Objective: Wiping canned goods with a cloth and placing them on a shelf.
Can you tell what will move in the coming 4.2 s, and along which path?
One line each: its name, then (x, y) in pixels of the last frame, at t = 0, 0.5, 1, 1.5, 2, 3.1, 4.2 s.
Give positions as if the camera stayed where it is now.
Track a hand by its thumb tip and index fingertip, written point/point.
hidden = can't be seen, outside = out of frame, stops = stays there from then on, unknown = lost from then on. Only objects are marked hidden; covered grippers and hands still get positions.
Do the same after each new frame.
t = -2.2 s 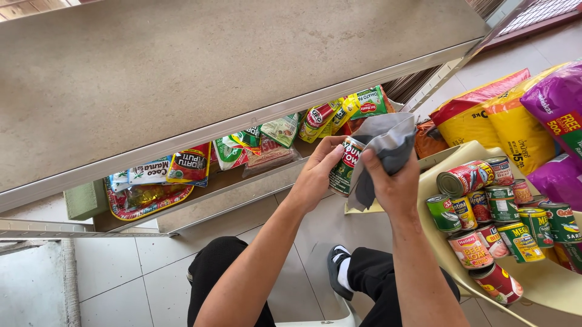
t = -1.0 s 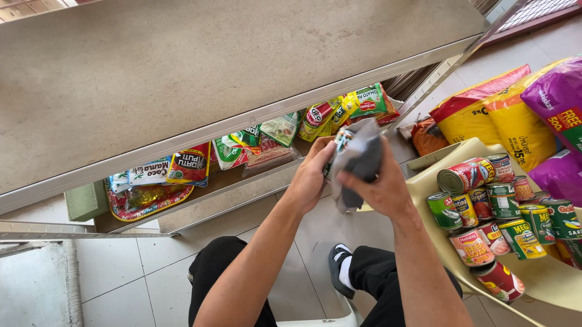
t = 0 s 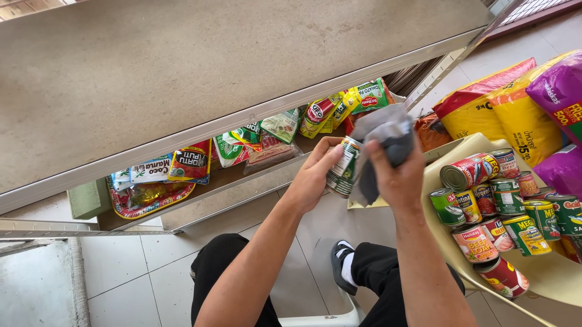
green Young's Town sardine can: (345, 167) (346, 157) (347, 147) (348, 136) (364, 154) (356, 147) (362, 146)
gray and white cloth: (385, 145) (342, 162) (352, 162) (363, 156) (391, 139) (378, 148) (382, 148)
left hand: (338, 147)/(349, 142) (321, 138)/(333, 133) (331, 143)/(342, 140) (337, 146)/(349, 129) (351, 160)/(358, 136) (345, 154)/(352, 130) (341, 150)/(349, 131)
right hand: (363, 150)/(377, 134) (329, 172)/(358, 126) (334, 178)/(368, 125) (346, 161)/(388, 120) (398, 136)/(406, 125) (352, 175)/(387, 124) (363, 161)/(389, 128)

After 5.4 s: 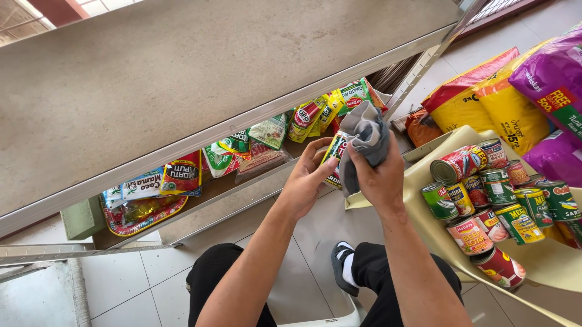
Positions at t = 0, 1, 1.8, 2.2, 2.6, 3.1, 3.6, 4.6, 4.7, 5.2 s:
green Young's Town sardine can: (337, 160) hidden hidden hidden hidden (315, 147) (321, 132) (307, 95) (329, 112) (356, 45)
gray and white cloth: (366, 142) (336, 150) (334, 138) (331, 138) (326, 138) (355, 114) (358, 96) (334, 112) (360, 103) (393, 50)
left hand: (333, 159)/(335, 140) (337, 175)/(339, 150) (319, 148)/(324, 119) (318, 148)/(321, 112) (308, 144)/(314, 120) (297, 114)/(324, 110) (293, 111)/(324, 105) (296, 115)/(305, 91) (308, 123)/(315, 96) (347, 100)/(331, 37)
right hand: (349, 148)/(366, 130) (322, 180)/(364, 117) unknown

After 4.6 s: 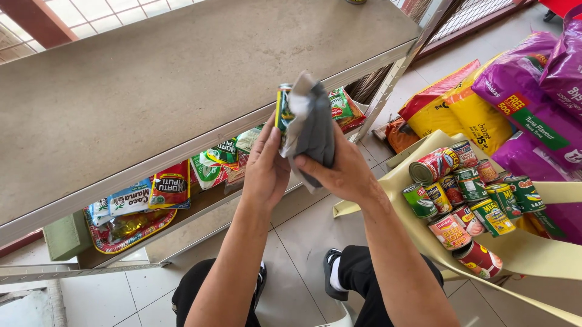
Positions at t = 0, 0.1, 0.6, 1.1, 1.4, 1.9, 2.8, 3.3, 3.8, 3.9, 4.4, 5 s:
green Young's Town sardine can: (285, 114) (306, 128) (321, 69) (325, 101) (291, 102) (310, 125) (315, 118) (326, 118) (318, 133) (330, 95) hidden hidden
gray and white cloth: (310, 127) (334, 118) (352, 73) (357, 83) (323, 100) (342, 109) (346, 117) (358, 120) (347, 134) (306, 163) (318, 163) (329, 137)
left hand: (275, 132)/(283, 110) (287, 138)/(293, 114) (317, 116)/(301, 62) (314, 140)/(303, 90) (297, 136)/(290, 93) (313, 151)/(310, 110) (311, 149)/(307, 111) (314, 148)/(312, 112) (313, 158)/(319, 127) (303, 157)/(307, 133) (299, 149)/(317, 134) (310, 156)/(324, 135)
right hand: (297, 163)/(312, 115) (311, 146)/(319, 116) (326, 117)/(385, 43) (341, 118)/(358, 82) (308, 148)/(333, 80) (326, 143)/(344, 86) (338, 149)/(355, 92) (340, 147)/(354, 110) (341, 163)/(355, 113) (325, 197)/(343, 126) (325, 219)/(337, 139) (329, 171)/(341, 118)

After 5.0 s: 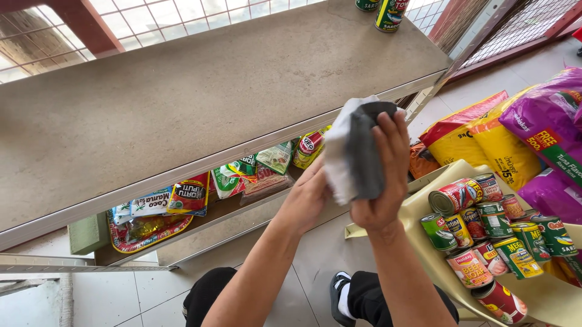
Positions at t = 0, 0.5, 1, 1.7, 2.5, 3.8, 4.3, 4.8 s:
green Young's Town sardine can: hidden (357, 152) (367, 131) (355, 163) hidden (351, 137) (346, 147) (340, 158)
gray and white cloth: (357, 150) (401, 129) (321, 190) (393, 138) (346, 182) (307, 196) (304, 202) (373, 176)
left hand: (332, 167)/(347, 148) (327, 159)/(345, 135) (322, 161)/(337, 150) (329, 155)/(351, 140) (331, 161)/(353, 151) (307, 164)/(319, 145) (308, 160)/(331, 150) (322, 153)/(344, 144)
right hand: (356, 183)/(371, 133) (391, 163)/(399, 127) (345, 231)/(340, 163) (395, 166)/(407, 123) (355, 236)/(357, 160) (321, 227)/(328, 164) (318, 229)/(322, 169) (375, 190)/(384, 144)

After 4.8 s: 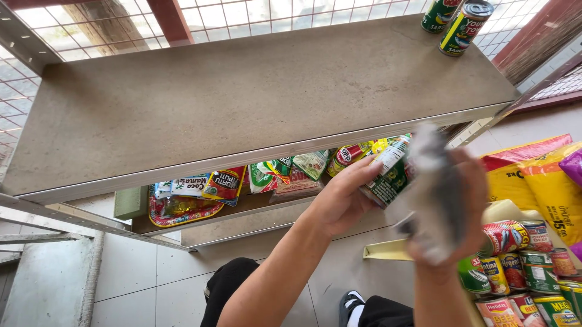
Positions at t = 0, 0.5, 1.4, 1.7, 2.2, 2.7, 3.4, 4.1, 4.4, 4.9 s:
green Young's Town sardine can: (391, 171) (393, 179) (397, 194) (387, 176) (372, 149) (384, 154) (382, 159) (369, 214) (379, 207) (398, 192)
gray and white cloth: (433, 193) (394, 179) (466, 160) (390, 196) (345, 216) (353, 212) (357, 218) (399, 177) (380, 197) (479, 184)
left hand: (374, 162)/(396, 157) (372, 166)/(387, 152) (383, 174)/(405, 163) (361, 153)/(393, 156) (349, 147)/(378, 157) (362, 174)/(383, 161) (348, 179)/(376, 178) (367, 172)/(391, 166) (376, 178)/(399, 167) (414, 226)/(412, 165)
right hand: (432, 207)/(450, 162) (392, 215)/(412, 158) (484, 179)/(476, 153) (408, 235)/(414, 168) (365, 239)/(350, 195) (364, 232)/(359, 193) (374, 248)/(369, 199) (407, 206)/(413, 158) (385, 214)/(394, 177) (507, 201)/(501, 174)

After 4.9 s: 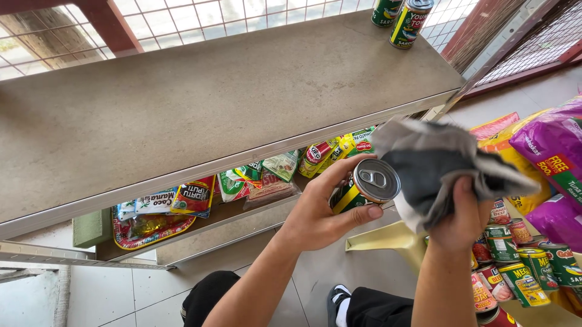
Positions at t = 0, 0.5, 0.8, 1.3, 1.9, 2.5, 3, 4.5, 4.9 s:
green Young's Town sardine can: (366, 186) (349, 216) (358, 197) (338, 204) (339, 200) (349, 204) (339, 171) (326, 158) (328, 159)
gray and white cloth: (441, 169) (405, 216) (433, 210) (410, 214) (408, 211) (403, 205) (449, 171) (349, 206) (354, 205)
left hand: (382, 218)/(376, 158) (381, 231)/(381, 184) (384, 226)/(375, 161) (372, 219)/(371, 161) (369, 219)/(370, 172) (377, 225)/(378, 175) (328, 154)/(343, 145) (296, 141)/(335, 145) (301, 142)/(332, 144)
right hand: (466, 183)/(460, 158) (393, 224)/(396, 182) (444, 224)/(411, 184) (404, 226)/(382, 191) (424, 231)/(381, 194) (419, 220)/(391, 175) (488, 184)/(480, 150) (337, 223)/(349, 177) (346, 226)/(355, 175)

